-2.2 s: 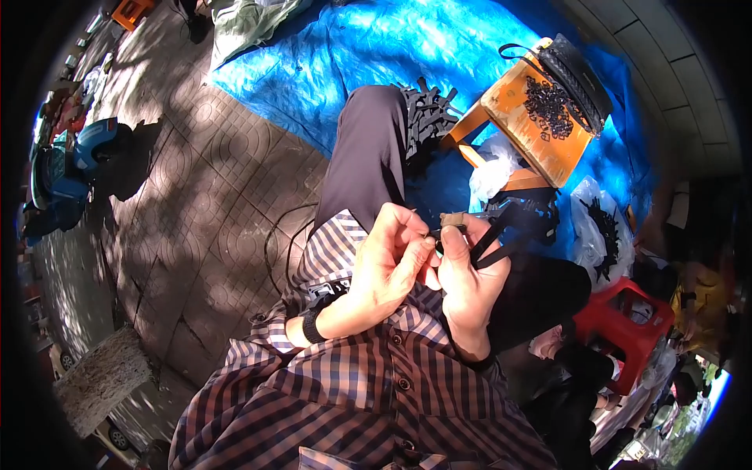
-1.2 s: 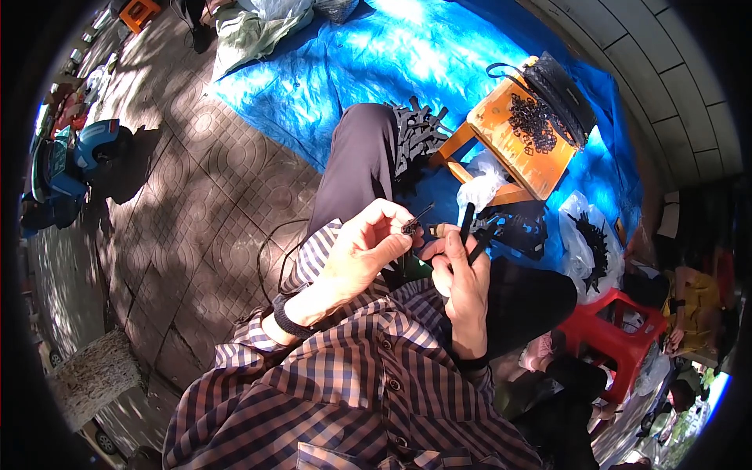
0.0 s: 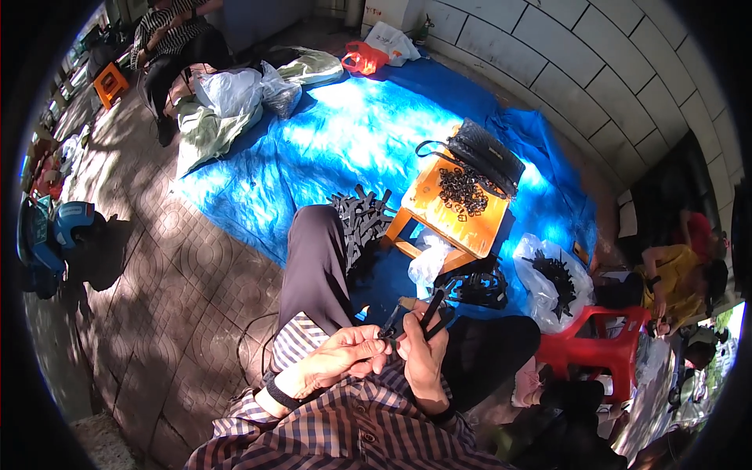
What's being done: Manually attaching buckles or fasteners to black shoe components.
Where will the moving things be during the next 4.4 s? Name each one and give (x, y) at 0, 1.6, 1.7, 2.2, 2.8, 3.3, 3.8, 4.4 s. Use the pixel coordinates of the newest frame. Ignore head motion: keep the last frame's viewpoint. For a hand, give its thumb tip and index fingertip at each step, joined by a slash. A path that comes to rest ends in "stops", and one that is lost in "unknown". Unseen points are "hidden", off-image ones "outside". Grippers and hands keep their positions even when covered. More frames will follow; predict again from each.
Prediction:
black shoe strap: (431, 309) (425, 311) (428, 309) (425, 328) (427, 320) (425, 331) (428, 316) (413, 308)
black shoe strap: (439, 323) (436, 316) (439, 315) (433, 333) (436, 328) (434, 341) (436, 326) (425, 301)
left hand: (382, 344)/(385, 349) (378, 334)/(379, 327) (380, 334)/(380, 326) (389, 348)/(382, 340) (386, 348)/(378, 343) (380, 339)/(372, 345) (383, 335)/(384, 350) (394, 290)/(408, 276)
right hand: (410, 316)/(407, 304) (386, 330)/(395, 307) (388, 328)/(397, 305) (399, 337)/(403, 321) (390, 328)/(401, 310) (389, 328)/(396, 314) (401, 317)/(402, 307) (415, 304)/(404, 317)

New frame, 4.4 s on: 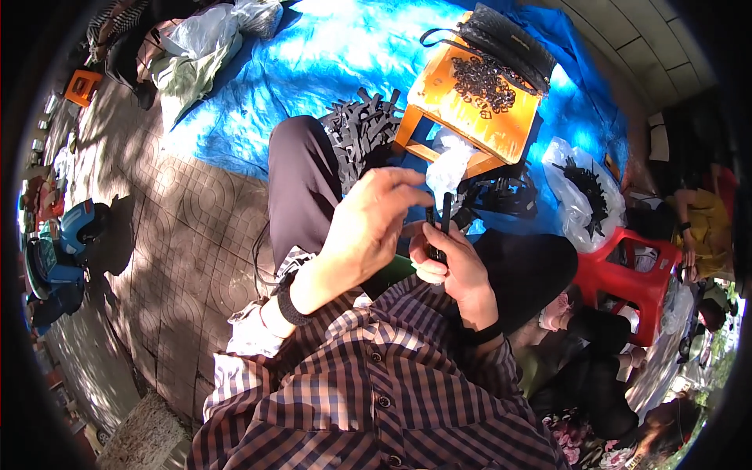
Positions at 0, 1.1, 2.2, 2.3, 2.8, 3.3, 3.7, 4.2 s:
black shoe strap: (431, 229) (379, 208) (395, 246) (397, 250) (391, 265) (384, 264) (382, 279) (384, 274)
black shoe strap: (445, 221) hidden (474, 226) (470, 225) (432, 235) (427, 247) (433, 253) (447, 259)
small black buckle: hidden hidden (424, 243) (419, 242) (399, 259) (388, 266) (384, 270) (379, 275)
left hand: (404, 211)/(420, 192) (367, 243)/(383, 227) (383, 262)/(393, 260) (385, 263)/(395, 260) (387, 273)/(397, 238) (385, 270)/(389, 261) (406, 285)/(392, 270) (396, 281)/(386, 268)
right hand: (433, 225)/(421, 242) (498, 113)/(504, 121) (433, 235)/(428, 241) (430, 236)/(424, 241) (413, 251)/(403, 252) (403, 260)/(397, 260) (397, 260)/(393, 244) (405, 252)/(404, 241)

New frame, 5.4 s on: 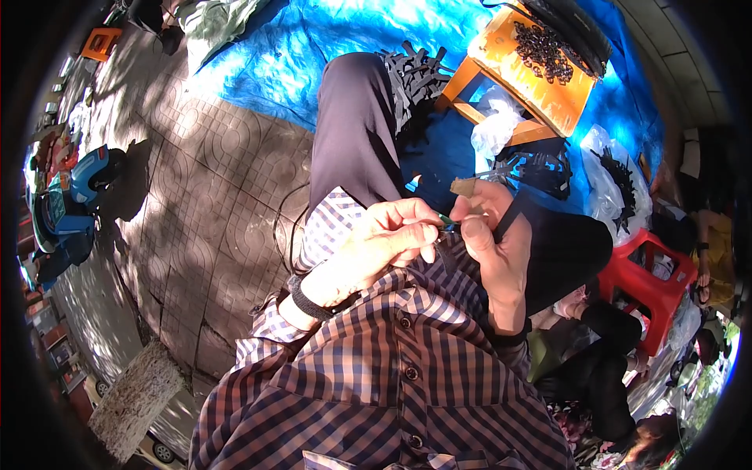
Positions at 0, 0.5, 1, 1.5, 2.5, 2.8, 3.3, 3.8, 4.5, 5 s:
black shoe strap: (447, 226) (430, 236) (439, 230) (445, 235) (443, 225) (434, 233) (430, 223) (436, 212) (443, 197) (460, 217)
black shoe strap: (509, 216) (503, 213) (506, 201) (505, 199) (513, 226) (510, 223) (505, 236) (456, 223) (517, 194) (515, 193)
small black buckle: (448, 228) (435, 228) (434, 231) (435, 238) hidden hidden hidden hidden (436, 208) (449, 225)
left hand: (431, 227)/(435, 223) (433, 224)/(438, 216) (430, 233)/(425, 223) (424, 241)/(426, 232) (421, 246)/(425, 237) (409, 244)/(418, 240) (423, 227)/(421, 224) (409, 216)/(400, 213) (433, 219)/(432, 212) (444, 236)/(446, 232)
right hand: (458, 216)/(461, 192) (446, 215)/(451, 201) (454, 212)/(453, 203) (451, 219)/(452, 201) (449, 225)/(453, 211) (442, 230)/(448, 213) (438, 221)/(444, 213) (417, 213)/(429, 200) (503, 181)/(478, 178) (462, 202)/(436, 190)

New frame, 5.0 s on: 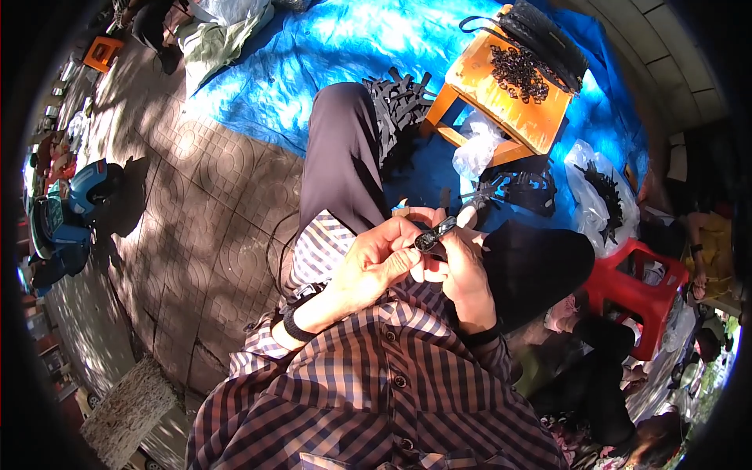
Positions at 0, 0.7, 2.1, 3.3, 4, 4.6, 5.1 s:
black shoe strap: (435, 234) (436, 247) (410, 213) (417, 224) (422, 235) hidden hidden
black shoe strap: (487, 208) (481, 205) (481, 220) (479, 237) (481, 219) (474, 199) (441, 188)
small black buckle: (425, 241) (427, 256) (406, 232) (411, 240) (416, 243) hidden hidden
left hand: (419, 251)/(422, 248) (417, 260)/(433, 270) (402, 234)/(405, 242) (420, 250)/(406, 243) (414, 241)/(424, 255) (418, 124)/(430, 103) (436, 221)/(454, 191)
right hand: (436, 220)/(413, 209) (460, 215)/(431, 214) (435, 217)/(434, 202) (431, 239)/(432, 223) (444, 216)/(439, 205) (464, 195)/(444, 205) (436, 221)/(433, 233)

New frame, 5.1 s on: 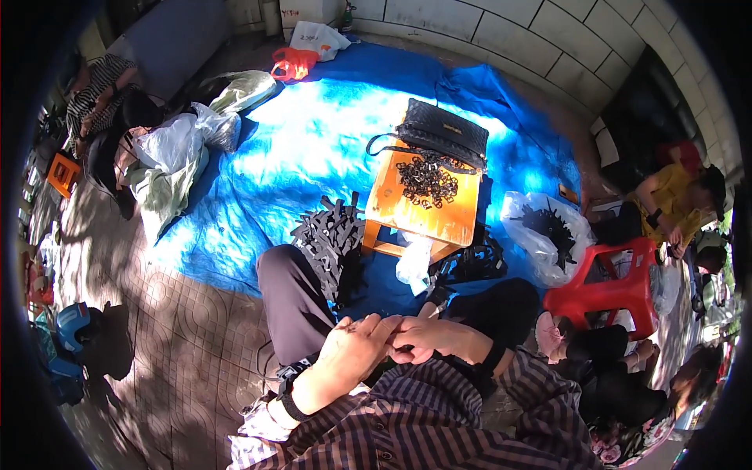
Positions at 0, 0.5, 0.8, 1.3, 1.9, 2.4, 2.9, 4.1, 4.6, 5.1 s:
black shoe strap: (387, 318) (357, 318) (363, 322) (365, 322) (361, 346) (366, 334) (379, 321) (372, 345) stops
small black buckle: hidden hidden hidden hidden (438, 199) hidden hidden (389, 332) (401, 332) (389, 332)
left hand: (390, 347)/(396, 320) (343, 342)/(347, 339) (348, 348)/(352, 344) (351, 348)/(355, 343) (354, 354)/(358, 348) (358, 350)/(362, 345) (372, 343)/(381, 337) (360, 358)/(366, 341) (359, 357)/(363, 346) (366, 361)/(361, 353)
right hand: (391, 346)/(392, 355) (448, 187)/(462, 181) (431, 186)/(446, 174) (448, 187)/(454, 182) (437, 205)/(440, 195) (432, 213)/(433, 205) (440, 215)/(439, 213) (394, 328)/(389, 315) (410, 326)/(403, 316) (397, 321)/(398, 313)

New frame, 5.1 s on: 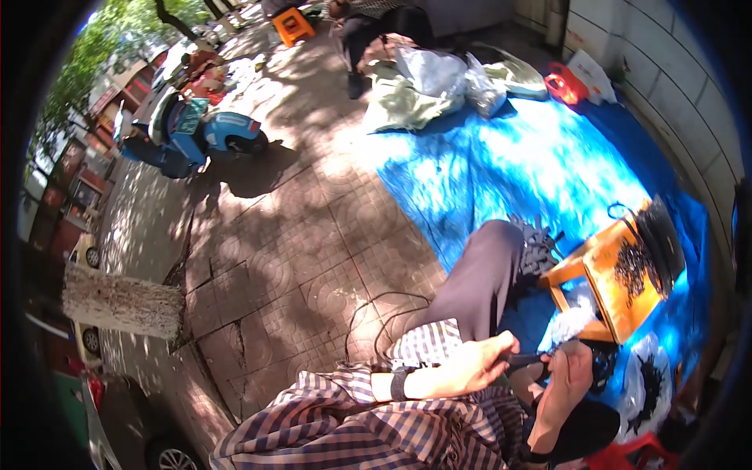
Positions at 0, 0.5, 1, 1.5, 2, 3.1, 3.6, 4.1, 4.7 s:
black shoe strap: (524, 358) (517, 358) (519, 363) (512, 373) (500, 378) (498, 375) (496, 388) (518, 365) (514, 364)
small black buckle: (545, 357) (534, 355) (507, 362) (508, 373) (503, 378) (503, 376) (508, 377) (505, 374) (500, 374)
small black keeper loop: hidden hidden (564, 368) (525, 372) (513, 382) (514, 378) hidden hidden hidden
left hand: (503, 365)/(507, 356) (507, 357)/(505, 353) (503, 368)/(515, 355) (503, 376)/(515, 363) (507, 390)/(512, 374) (496, 385)/(499, 376) (505, 369)/(513, 371) (501, 374)/(509, 363) (495, 372)/(496, 367)
right hand: (559, 353)/(564, 348) (543, 356)/(548, 348) (571, 370)/(574, 359) (532, 366)/(531, 355) (524, 369)/(527, 355) (530, 366)/(533, 357) (518, 366)/(522, 350) (519, 360)/(525, 344) (522, 362)/(521, 349)

